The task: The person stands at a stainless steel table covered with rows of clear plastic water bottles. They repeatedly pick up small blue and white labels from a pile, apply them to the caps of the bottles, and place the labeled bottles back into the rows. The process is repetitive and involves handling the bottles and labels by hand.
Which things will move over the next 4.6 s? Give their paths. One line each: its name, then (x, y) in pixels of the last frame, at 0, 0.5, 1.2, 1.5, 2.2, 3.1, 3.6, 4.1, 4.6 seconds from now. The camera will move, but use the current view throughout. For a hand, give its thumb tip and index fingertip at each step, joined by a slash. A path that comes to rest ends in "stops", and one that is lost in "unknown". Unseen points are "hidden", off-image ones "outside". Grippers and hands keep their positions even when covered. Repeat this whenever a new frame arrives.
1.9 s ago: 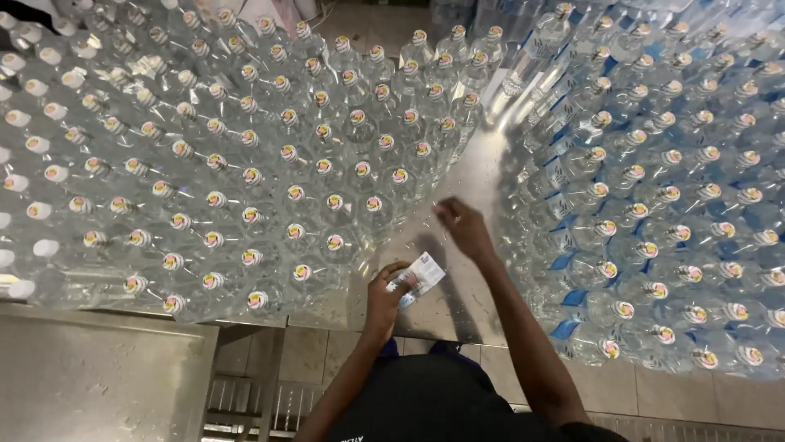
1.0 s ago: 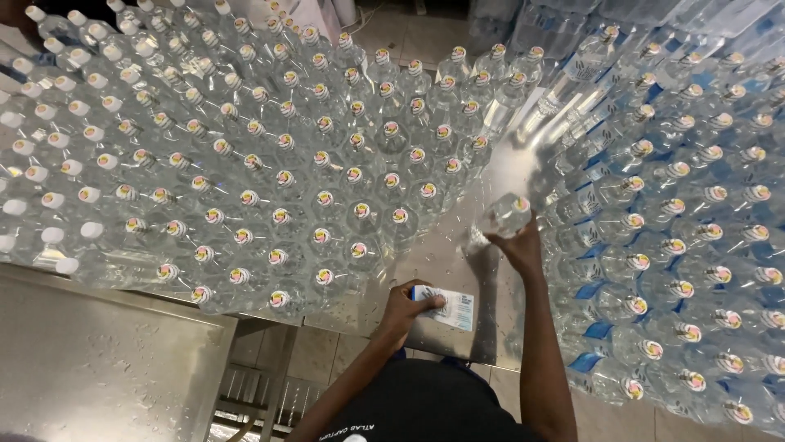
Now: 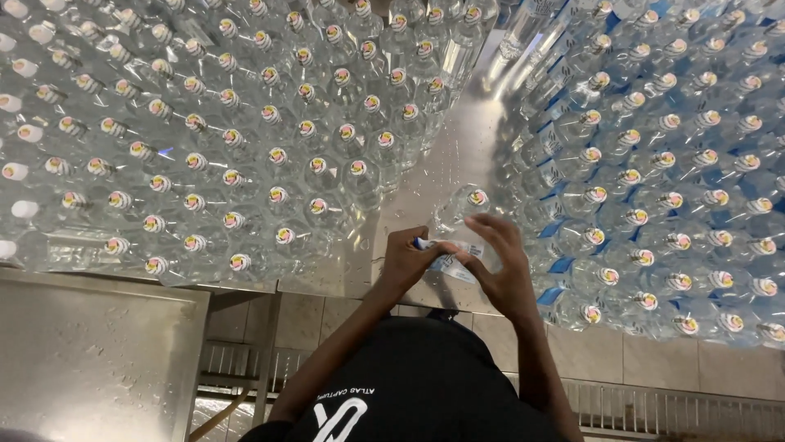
blue and white label sleeve: (450, 259) (445, 281) (477, 263) (498, 189) (484, 198) (477, 208) stops
left hand: (457, 243)/(420, 252) (438, 261)/(440, 261) (472, 247)/(457, 248) (498, 202)/(473, 200) (472, 191)/(475, 173) (464, 205)/(469, 181) (461, 203)/(465, 180) (455, 203)/(459, 181) (451, 207)/(454, 185)
right hand: (456, 256)/(467, 219) (463, 267)/(464, 275) (495, 262)/(501, 250) (494, 231)/(503, 226) (500, 205)/(502, 197) (493, 204)/(486, 183) (498, 207)/(494, 187) stops

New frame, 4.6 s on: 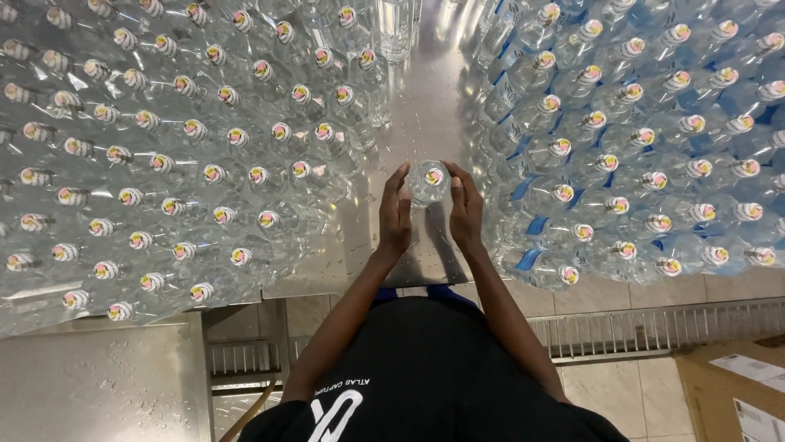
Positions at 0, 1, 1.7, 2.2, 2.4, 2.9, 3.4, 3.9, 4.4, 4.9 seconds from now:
clear plastic water bottle: (429, 184) (429, 184) (429, 183) (457, 47) outside outside stops
blue and white label sleeve: (429, 189) (426, 192) (426, 190) (454, 56) outside outside stops
blue and white label sleeve: hidden hidden hidden hidden hidden hidden hidden hidden outside (598, 163)
left hand: (405, 191)/(405, 165) (410, 199)/(408, 192) (401, 194)/(402, 195) (358, 243)/(356, 240) (342, 258)/(335, 246) (344, 251)/(346, 244) (424, 220)/(432, 219) (478, 240)/(484, 238) (466, 227)/(474, 224) (501, 202)/(493, 172)
right hand: (457, 177)/(447, 162) (411, 206)/(437, 171) (406, 200)/(437, 174) (431, 70)/(474, 55) (448, 12)/(492, 6) (432, 26)/(432, 12) (725, 114)/(735, 94) outside outside (627, 165)/(639, 149)

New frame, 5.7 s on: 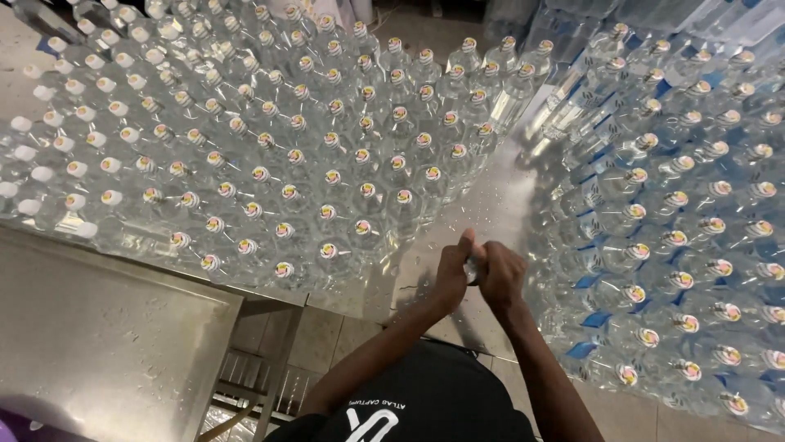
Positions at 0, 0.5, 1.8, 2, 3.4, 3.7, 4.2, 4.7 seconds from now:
clear plastic water bottle: (508, 102) (508, 102) (508, 102) (508, 102) (504, 102) (513, 133) (503, 249) (513, 252)
blue and white label sleeve: (472, 266) (474, 260) (487, 277) (478, 280) (446, 278) (438, 272) (449, 276) (495, 289)
left hand: (467, 233)/(484, 262) (475, 262)/(471, 251) (496, 270)/(483, 252) (485, 262)/(476, 250) (441, 268)/(447, 247) (429, 272)/(431, 247) (441, 263)/(447, 253) (476, 278)/(479, 263)
right hand: (472, 251)/(482, 261) (485, 260)/(493, 256) (492, 258)/(508, 274) (485, 255)/(504, 276) (482, 116)/(514, 103) (488, 151)/(521, 138) (480, 257)/(509, 253) (511, 287)/(506, 292)

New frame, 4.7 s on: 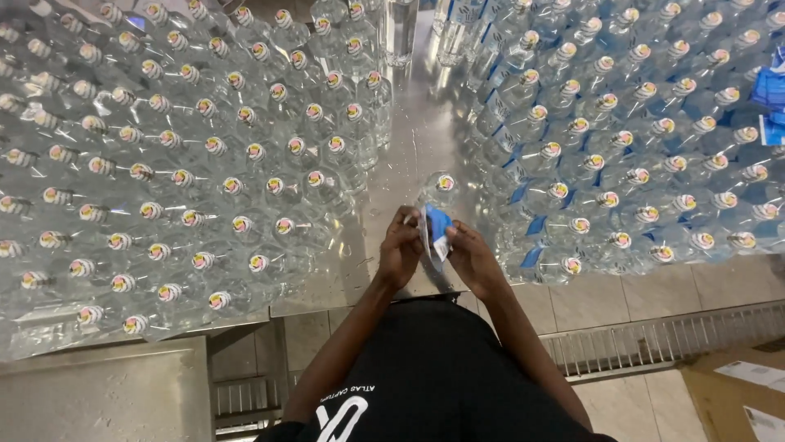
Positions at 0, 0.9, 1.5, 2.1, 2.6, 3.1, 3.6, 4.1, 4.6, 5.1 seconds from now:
clear plastic water bottle: (439, 193) (439, 193) (439, 193) (437, 201) (433, 203) (430, 204) (432, 202) (442, 123) (469, 42) (469, 42)
blue and white label sleeve: (435, 236) (441, 183) (439, 195) (434, 208) (429, 209) (429, 209) (431, 206) (439, 128) (463, 54) (463, 54)
left hand: (415, 232)/(414, 216) (443, 168)/(434, 167) (440, 162)/(450, 165) (416, 180)/(435, 176) (416, 190)/(422, 184) (409, 187)/(417, 187) (412, 183)/(416, 186) (391, 161)/(390, 156) (389, 223)/(385, 217) (424, 229)/(417, 220)
right hand: (448, 228)/(445, 235) (469, 155)/(456, 164) (462, 187)/(459, 171) (464, 195)/(450, 179) (462, 199)/(450, 178) (428, 203)/(438, 182) (431, 202)/(437, 186) (446, 111)/(449, 92) (493, 24)/outside (782, 120)/outside

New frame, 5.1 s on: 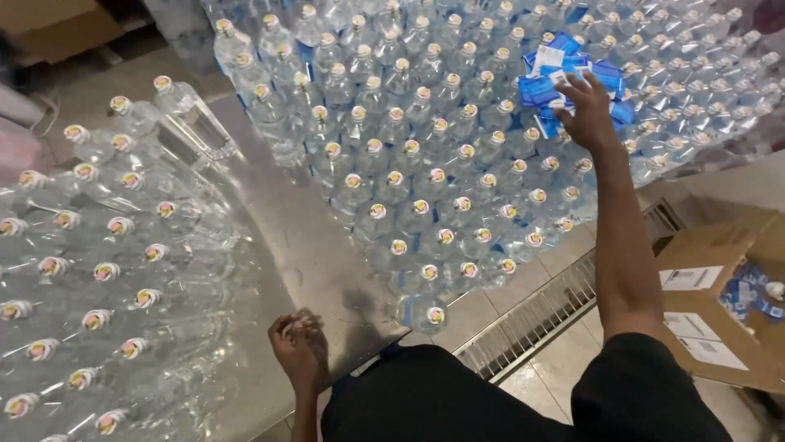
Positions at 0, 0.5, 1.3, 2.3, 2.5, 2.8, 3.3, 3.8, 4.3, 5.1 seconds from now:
blue and white label sleeve: hidden (564, 96) (500, 171) (384, 302) (421, 278) (540, 140) (573, 99) (564, 81) (453, 201) (396, 231)
pile of blue and white labels: (572, 86) (572, 86) (572, 86) (572, 86) (572, 86) (563, 103) (559, 96) (559, 69) (434, 191) (435, 194)
left hand: (297, 325)/(288, 316) (308, 320)/(303, 313) (340, 313)/(338, 296) (383, 292)/(374, 284) (407, 258)/(418, 257) (540, 113)/(545, 131) (562, 79)/(559, 87) (566, 55)/(563, 64) (460, 173)/(443, 179) (390, 228)/(387, 223)
right hand: (556, 112)/(556, 86) (560, 82)/(564, 82) (510, 152)/(516, 146) (587, 88)/(597, 84) (594, 78)/(626, 52) (595, 78)/(612, 57) (597, 77)/(604, 50) (606, 56)/(612, 26) (472, 174)/(469, 143) (510, 167)/(510, 151)

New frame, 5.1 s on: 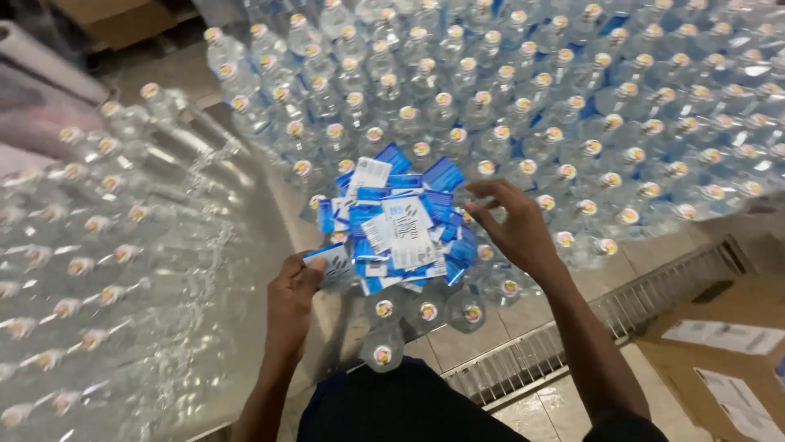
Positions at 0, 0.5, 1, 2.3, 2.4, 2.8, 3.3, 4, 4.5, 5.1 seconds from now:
clear plastic water bottle: (190, 123) (190, 123) (190, 123) (190, 123) (190, 123) (190, 123) (184, 120) (241, 233) (250, 316) (212, 345)
blue and white label sleeve: (329, 264) (281, 334) hidden (190, 384) (194, 385) (159, 425) (161, 433) (165, 407) (219, 323) (217, 337)
left hand: (319, 261)/(324, 253) (244, 332)/(235, 319) (145, 351)/(171, 368) (173, 384)/(177, 362) (172, 379)/(177, 362) (137, 407)/(141, 422) (140, 415)/(157, 425) (158, 408)/(180, 367) (212, 339)/(211, 314) (225, 353)/(218, 338)
right hand: (465, 207)/(467, 189) (285, 329)/(304, 317) (150, 397)/(169, 403) (198, 367)/(219, 365) (196, 368)/(211, 363) (152, 410)/(176, 410) (174, 158)/(199, 111) (210, 259)/(255, 217) (228, 337)/(248, 301) (216, 343)/(219, 318)

